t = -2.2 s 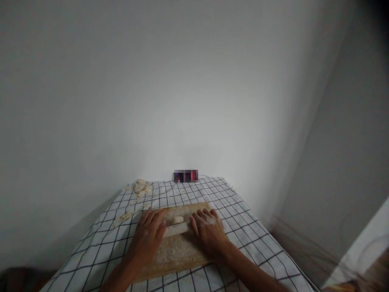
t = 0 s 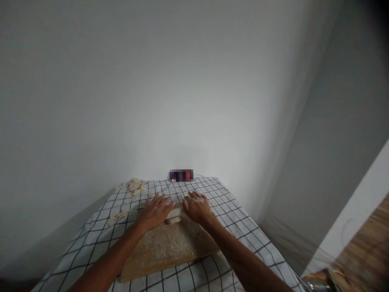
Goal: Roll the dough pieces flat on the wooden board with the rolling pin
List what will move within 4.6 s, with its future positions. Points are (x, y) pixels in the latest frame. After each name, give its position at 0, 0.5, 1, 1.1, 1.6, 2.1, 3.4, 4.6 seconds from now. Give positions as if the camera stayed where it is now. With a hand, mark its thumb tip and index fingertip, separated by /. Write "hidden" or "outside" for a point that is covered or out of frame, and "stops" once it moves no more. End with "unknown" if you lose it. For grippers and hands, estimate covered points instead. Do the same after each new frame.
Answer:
wooden rolling pin: (174, 213) (174, 209) (178, 219) (177, 222) (177, 218) (174, 219) (174, 211) (176, 233)
left hand: (166, 210)/(173, 204) (167, 204)/(169, 198) (170, 213)/(171, 206) (170, 215)/(171, 208) (170, 211)/(173, 208) (167, 215)/(171, 204) (165, 204)/(167, 195) (172, 223)/(173, 214)
right hand: (184, 200)/(184, 200) (182, 196)/(183, 195) (186, 210)/(185, 208) (187, 213)/(185, 212) (186, 208)/(185, 209) (184, 209)/(185, 212) (184, 202)/(184, 203) (183, 237)/(184, 229)

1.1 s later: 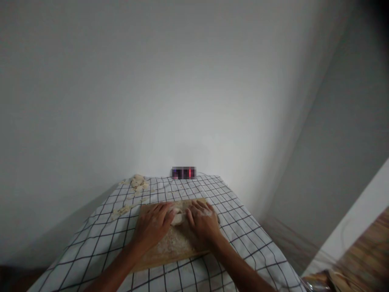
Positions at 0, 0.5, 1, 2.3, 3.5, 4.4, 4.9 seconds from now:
wooden rolling pin: (179, 218) (178, 214) (176, 215) (176, 207) (177, 229) (178, 210) (179, 211)
round dough piece: (178, 213) (178, 213) (178, 213) (178, 213) (178, 221) stops
left hand: (172, 211)/(173, 205) (172, 207)/(174, 205) (169, 211)/(173, 201) (167, 200)/(168, 192) (173, 219)/(175, 210) (175, 190)/(175, 194) (168, 201)/(169, 194)
right hand: (188, 210)/(187, 208) (187, 205)/(187, 206) (186, 206)/(187, 209) (186, 198)/(186, 200) (184, 233)/(186, 225) (190, 212)/(191, 207) (192, 202)/(189, 202)

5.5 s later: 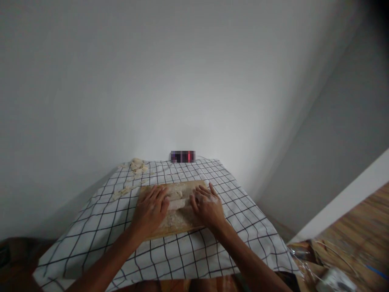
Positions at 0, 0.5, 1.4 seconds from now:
right hand: (192, 195)/(189, 193) (190, 188)/(188, 181) (192, 197)/(189, 193)

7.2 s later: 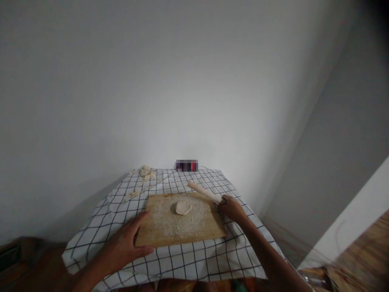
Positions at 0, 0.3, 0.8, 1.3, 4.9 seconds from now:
wooden rolling pin: (208, 194) (208, 187) (181, 194) (185, 201) (183, 195)
left hand: (148, 247)/(149, 211) (152, 237)/(152, 206) (153, 194)/(157, 189) (176, 190)/(177, 190) (176, 184)/(175, 184)
right hand: (221, 205)/(222, 206) (219, 200)/(219, 201) (202, 199)/(206, 198) (194, 193)/(196, 196) (195, 184)/(195, 187)

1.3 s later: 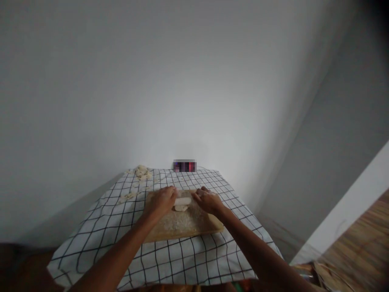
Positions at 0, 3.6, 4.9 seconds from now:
left hand: (174, 190)/(175, 190) (174, 184)/(172, 184) (174, 187)/(173, 181)
right hand: (192, 193)/(194, 197) (193, 185)/(193, 188) (195, 189)/(193, 190)

